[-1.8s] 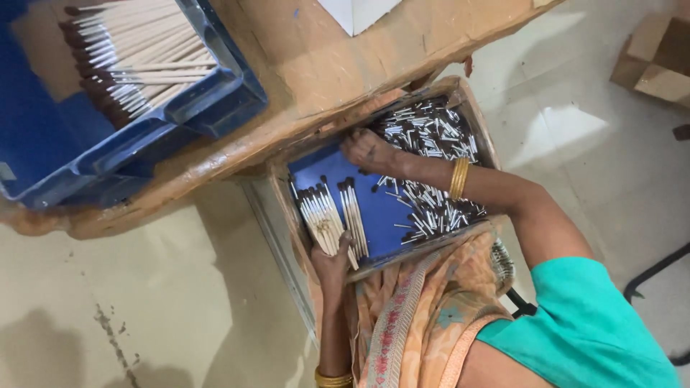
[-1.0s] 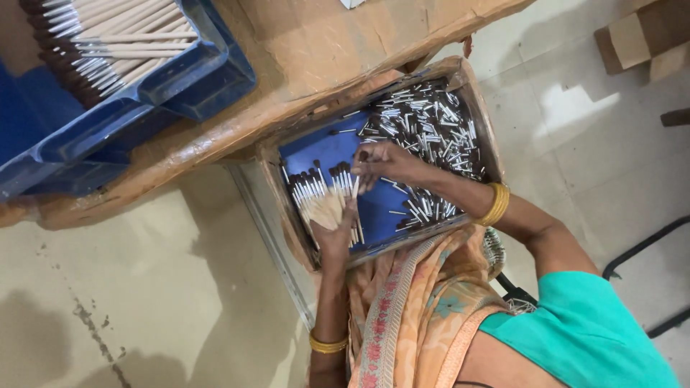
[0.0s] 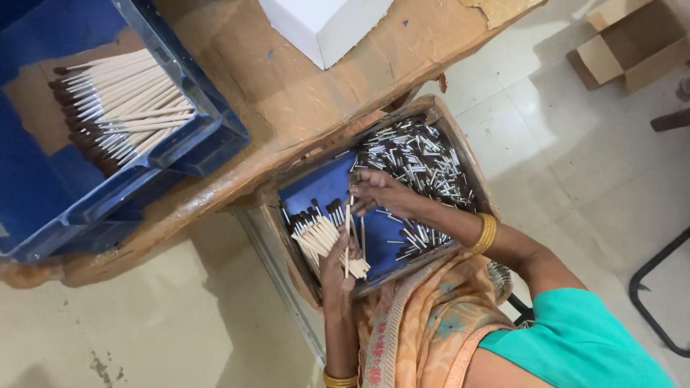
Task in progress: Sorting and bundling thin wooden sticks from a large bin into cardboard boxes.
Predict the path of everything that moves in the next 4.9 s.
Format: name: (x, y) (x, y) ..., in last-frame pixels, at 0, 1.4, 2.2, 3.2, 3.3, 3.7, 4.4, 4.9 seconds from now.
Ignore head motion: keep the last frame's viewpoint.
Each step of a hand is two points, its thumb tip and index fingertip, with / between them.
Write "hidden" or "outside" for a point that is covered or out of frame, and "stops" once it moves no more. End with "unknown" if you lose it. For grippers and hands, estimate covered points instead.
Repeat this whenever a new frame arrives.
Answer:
left hand: (346, 236)/(345, 227) (339, 222)/(343, 214) (341, 243)/(332, 233) (343, 244)/(336, 240) (343, 244)/(338, 238) (339, 240)/(331, 235) (338, 226)/(335, 223) (336, 224)/(340, 218)
right hand: (355, 188)/(349, 187) (352, 171)/(350, 174) (348, 191)/(352, 187) (353, 169)/(351, 166) (352, 170)/(351, 168) (349, 176)/(341, 163) (279, 92)/(281, 85) (349, 171)/(347, 175)

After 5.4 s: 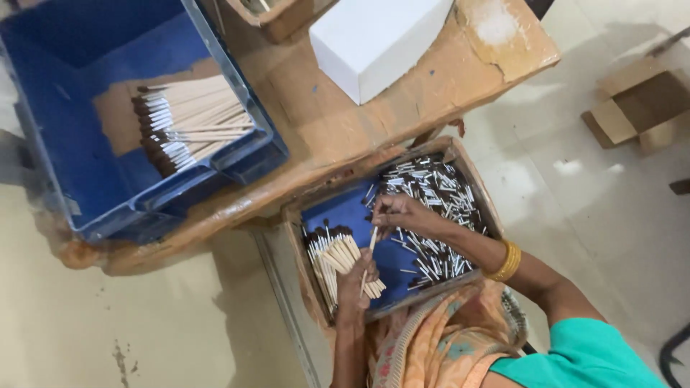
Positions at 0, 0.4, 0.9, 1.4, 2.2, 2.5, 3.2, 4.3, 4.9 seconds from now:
bundle of wooden sticks: (349, 263) (344, 270) (343, 268) (341, 269) (341, 267) (343, 268) (345, 272) (352, 270) (333, 263)
left hand: (368, 255)/(368, 252) (355, 267)/(351, 259) (360, 269)/(356, 266) (360, 269)/(356, 265) (359, 272)/(358, 268) (361, 273)/(359, 268) (367, 269)/(352, 257) (374, 265)/(370, 255) (337, 267)/(330, 255)
right hand: (376, 220)/(376, 222) (378, 214)/(374, 199) (377, 204)/(371, 192) (389, 217)/(388, 213) (394, 224)/(385, 218) (388, 205)/(377, 209) (339, 56)/(328, 53) (380, 233)/(378, 233) (381, 246)/(367, 241)

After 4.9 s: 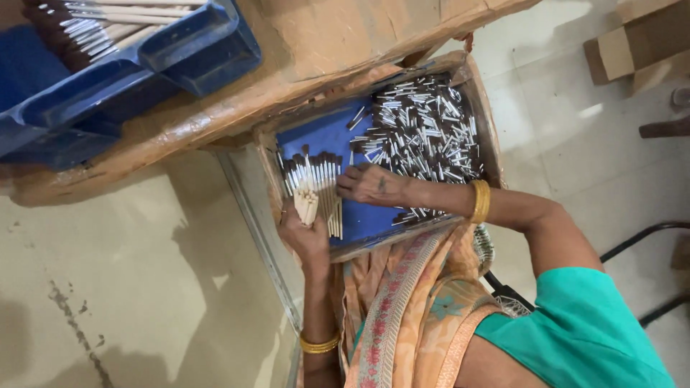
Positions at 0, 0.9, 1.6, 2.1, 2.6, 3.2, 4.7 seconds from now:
bundle of wooden sticks: (306, 205) (317, 213) (343, 213) (325, 218) (330, 217) (323, 219) (332, 220)
left hand: (311, 210)/(304, 196) (342, 207)/(338, 197) (345, 208)/(341, 199) (343, 214)/(340, 204) (351, 213)/(356, 206) (348, 212)/(349, 206) (342, 221)/(336, 212)
right hand: (361, 189)/(346, 181) (357, 158)/(353, 159) (348, 172)/(347, 169) (357, 159)/(353, 151) (368, 169)/(365, 171) (357, 176)/(354, 176) (357, 163)/(357, 156)

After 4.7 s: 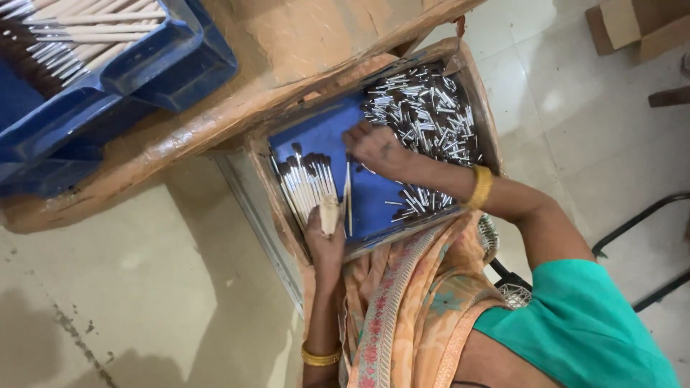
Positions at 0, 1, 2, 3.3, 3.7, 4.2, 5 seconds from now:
left hand: (339, 215)/(333, 206) (345, 199)/(345, 190) (343, 204)/(340, 191) (342, 199)/(341, 187) (346, 197)/(346, 187) (331, 215)/(328, 204) (340, 206)/(342, 201)
right hand: (353, 157)/(352, 149) (355, 155)/(352, 159) (352, 152)/(350, 155) (356, 138)/(354, 132) (355, 155)/(354, 156) (368, 154)/(358, 143) (355, 159)/(352, 161)

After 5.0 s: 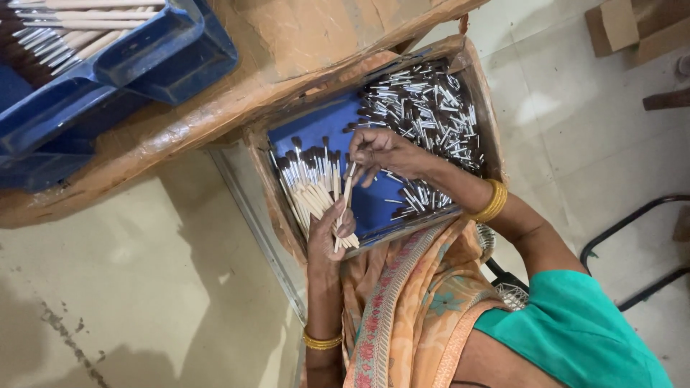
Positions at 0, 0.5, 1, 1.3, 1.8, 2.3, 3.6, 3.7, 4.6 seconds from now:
bundle of wooden sticks: (321, 209) (323, 206) (316, 209) (312, 202) (326, 202) (317, 214) (357, 192) (349, 199) (331, 206)
left hand: (341, 203)/(343, 198) (348, 202)/(343, 194) (328, 208)/(323, 197) (333, 196)/(320, 186) (346, 194)/(350, 186) (333, 210)/(330, 198) (355, 203)/(351, 190) (350, 209)/(345, 195) (352, 200)/(356, 193)
right hand: (357, 154)/(354, 157) (361, 161)/(359, 164) (358, 133)/(350, 123) (359, 123)/(349, 111) (360, 149)/(358, 153) (351, 133)/(351, 121) (384, 153)/(380, 148) (381, 141)/(380, 136) (369, 159)/(367, 162)

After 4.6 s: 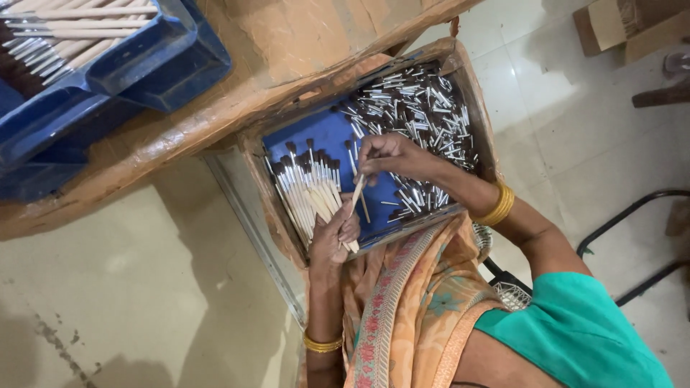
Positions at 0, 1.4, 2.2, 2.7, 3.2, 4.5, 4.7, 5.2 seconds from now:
bundle of wooden sticks: (328, 210) (326, 204) (313, 212) (337, 207) (316, 212) (319, 215) (318, 213) (342, 209)
left hand: (348, 204)/(352, 197) (347, 203)/(346, 194) (332, 205)/(334, 197) (335, 214)/(334, 202) (335, 206)/(335, 195) (335, 210)/(336, 200) (334, 208)/(337, 196) (342, 212)/(340, 200)
right hand: (364, 164)/(363, 166) (351, 167)/(351, 170) (344, 156)/(340, 157) (346, 163)/(349, 163) (354, 125)/(353, 113) (344, 147)/(340, 143) (349, 160)/(343, 161) (348, 171)/(352, 174)

